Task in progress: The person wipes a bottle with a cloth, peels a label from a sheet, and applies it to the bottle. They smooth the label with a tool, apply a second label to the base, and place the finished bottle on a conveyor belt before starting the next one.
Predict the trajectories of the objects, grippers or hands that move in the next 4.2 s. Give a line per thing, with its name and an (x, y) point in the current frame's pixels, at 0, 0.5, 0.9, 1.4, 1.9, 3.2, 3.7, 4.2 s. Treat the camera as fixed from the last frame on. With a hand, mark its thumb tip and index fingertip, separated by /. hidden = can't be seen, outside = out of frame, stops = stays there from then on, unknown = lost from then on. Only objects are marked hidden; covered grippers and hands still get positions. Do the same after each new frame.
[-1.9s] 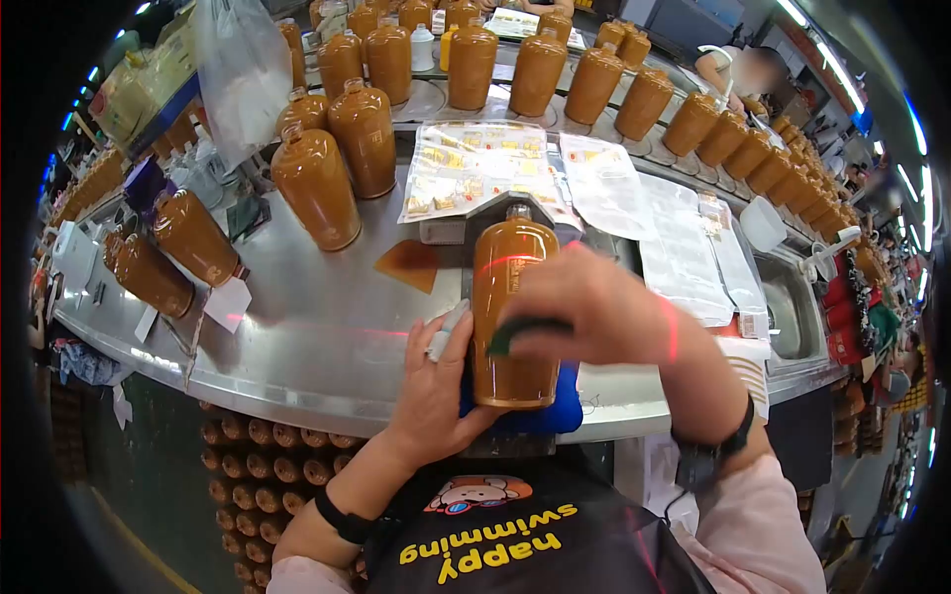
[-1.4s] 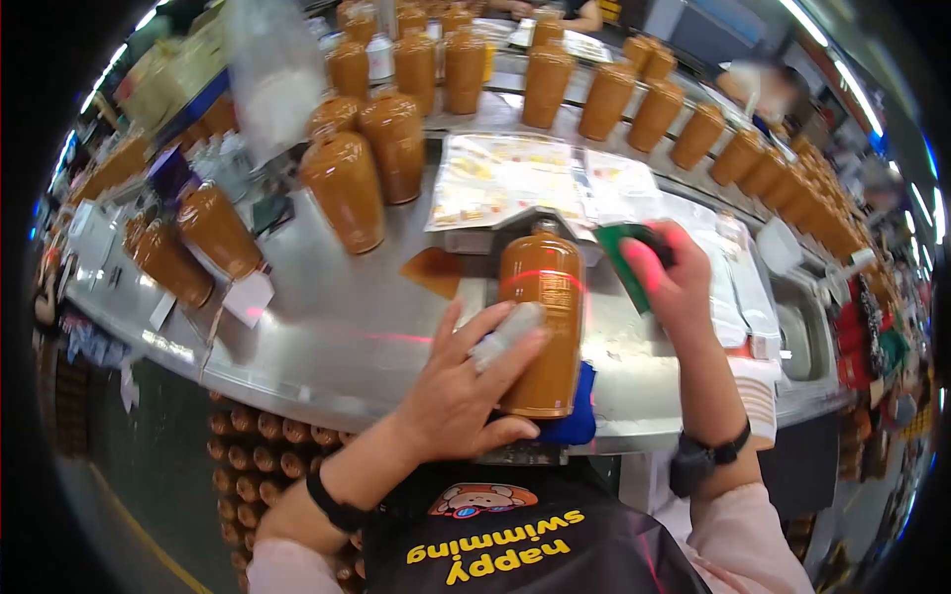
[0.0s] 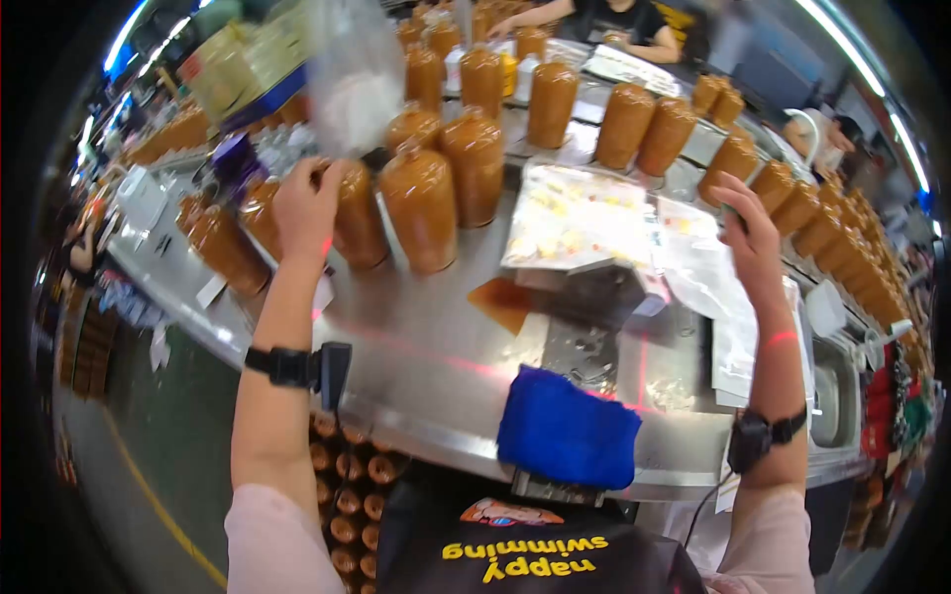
brown ceramic bottle: (728, 166) (665, 144) (733, 175) (633, 428) (635, 381) (660, 404) (645, 392) (637, 389)
left hand: (338, 162)/(325, 163) (311, 226)/(291, 196) (515, 341)/(491, 271) (664, 413)/(627, 332) (653, 347)/(603, 322) (618, 480)/(600, 381) (617, 474)/(598, 378) (610, 476)/(595, 376)
right hand: (729, 213)/(714, 191) (683, 111)/(690, 107) (772, 134)/(774, 136) (727, 319)/(694, 298) (691, 320)/(671, 299) (672, 438)/(691, 386) (709, 230)/(701, 224) (726, 241)/(734, 247)

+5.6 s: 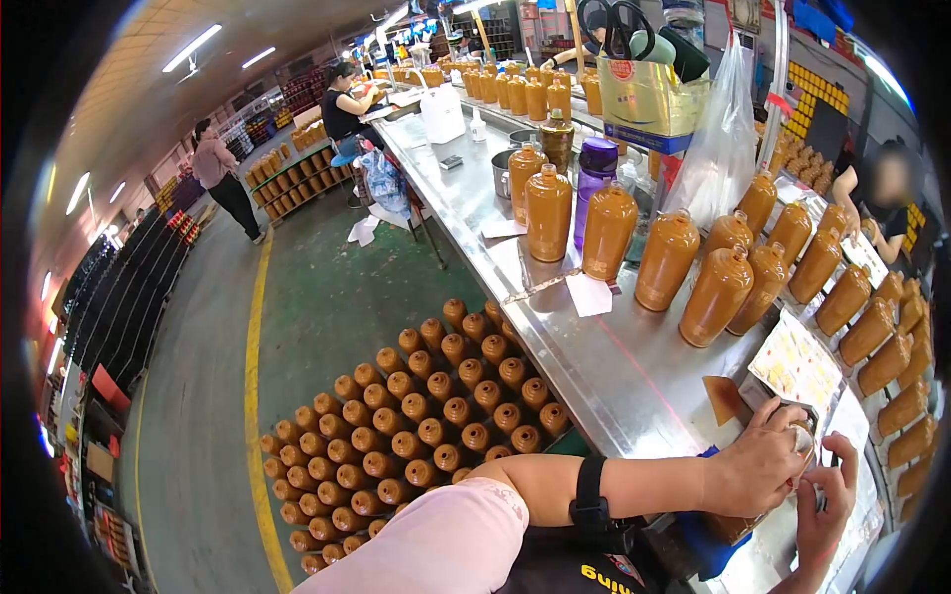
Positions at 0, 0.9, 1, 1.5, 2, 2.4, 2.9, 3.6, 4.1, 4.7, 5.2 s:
brown ceramic bottle: (743, 508) (743, 508) (743, 508) (743, 508) (743, 508) (743, 508) (743, 508) (743, 508) (743, 508) (743, 508) (763, 480)
green and black squeegee: (825, 483) (819, 480) (820, 479) (816, 481) (814, 480) (821, 492) (824, 491) (823, 496) (834, 489) (847, 480) hidden
left hand: (789, 484)/(793, 469) (795, 477)/(790, 473) (796, 480)/(790, 474) (794, 476)/(788, 472) (796, 478)/(783, 475) (798, 474)/(800, 458) (793, 482)/(794, 466) (788, 464)/(788, 462) (795, 468)/(802, 461) (833, 472)/(838, 463) (773, 468)/(781, 407)
right hand: (806, 489)/(812, 486) (808, 476)/(812, 481) (806, 475)/(810, 478) (803, 476)/(807, 477) (797, 486)/(804, 488) (807, 488)/(814, 481) (809, 484)/(816, 487) (809, 481)/(816, 463) (810, 471)/(823, 458) (832, 470)/(842, 466) (838, 417)/(842, 413)

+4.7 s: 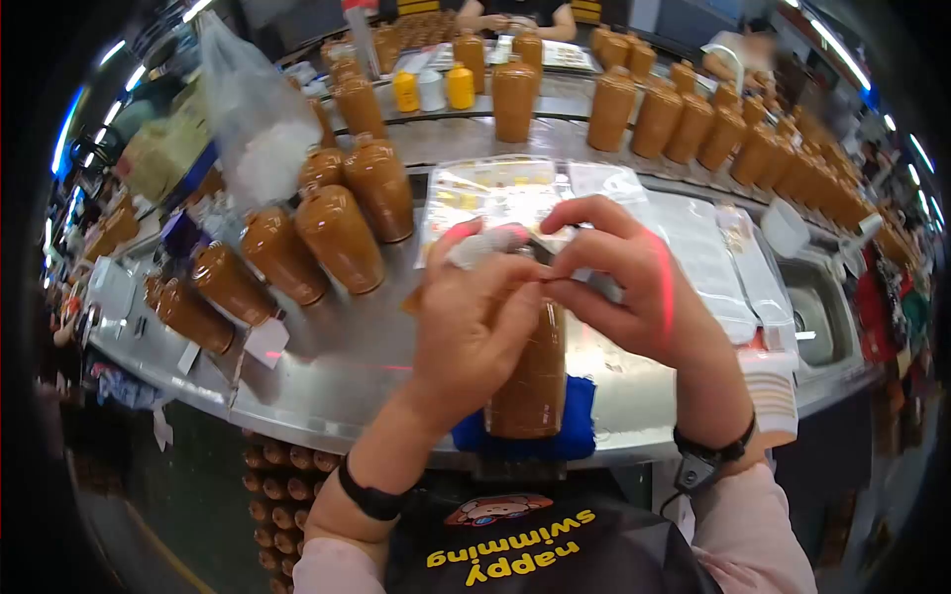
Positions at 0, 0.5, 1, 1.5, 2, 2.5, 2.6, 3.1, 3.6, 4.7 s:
brown ceramic bottle: (528, 364) (520, 346) (520, 345) (515, 345) (529, 350) (529, 351) (529, 351) (530, 345) stops
green and black squeegee: (597, 282) hidden hidden hidden (646, 314) (650, 304) (650, 302) hidden hidden (583, 344)
gold character label: hidden hidden hidden hidden (582, 331) (566, 336) (563, 334) (536, 331) stops
left hand: (561, 296)/(562, 279) (493, 348)/(451, 282) (493, 367)/(470, 296) (506, 408)/(465, 323) (535, 438)/(484, 346) (487, 385)/(462, 304) (487, 363)/(473, 292) (538, 360)/(487, 289) (527, 349)/(490, 285) (530, 352)/(490, 284)
right hand: (559, 294)/(568, 278) (585, 195)/(586, 189) (568, 167)/(578, 167) (583, 192)/(593, 186) (594, 324)/(618, 314) (592, 329)/(613, 315) (588, 318)/(608, 302) (545, 291)/(560, 287) (542, 287)/(558, 283) (555, 360)/(572, 284)

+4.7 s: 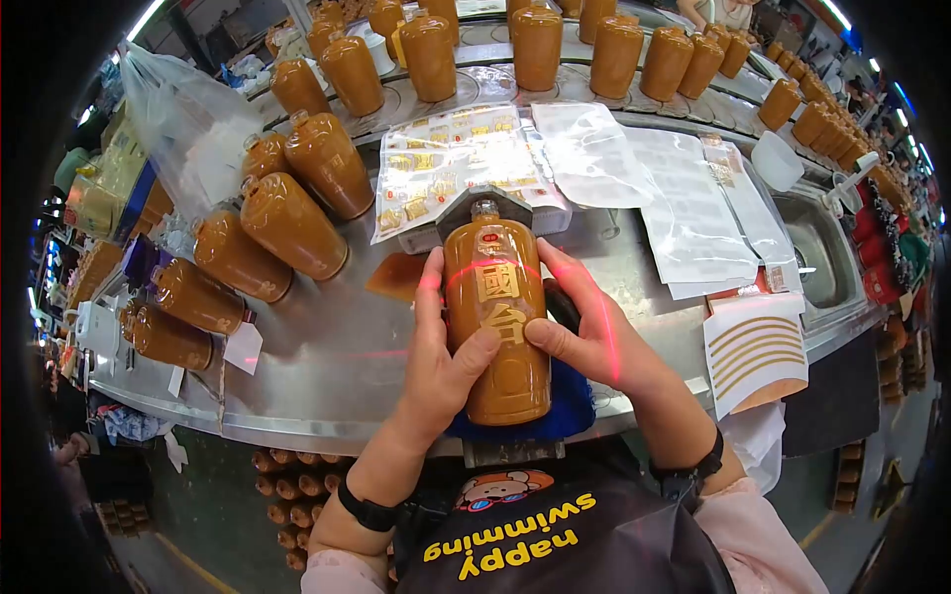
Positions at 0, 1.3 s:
left hand: (494, 328)/(445, 252) (484, 247)/(470, 227)

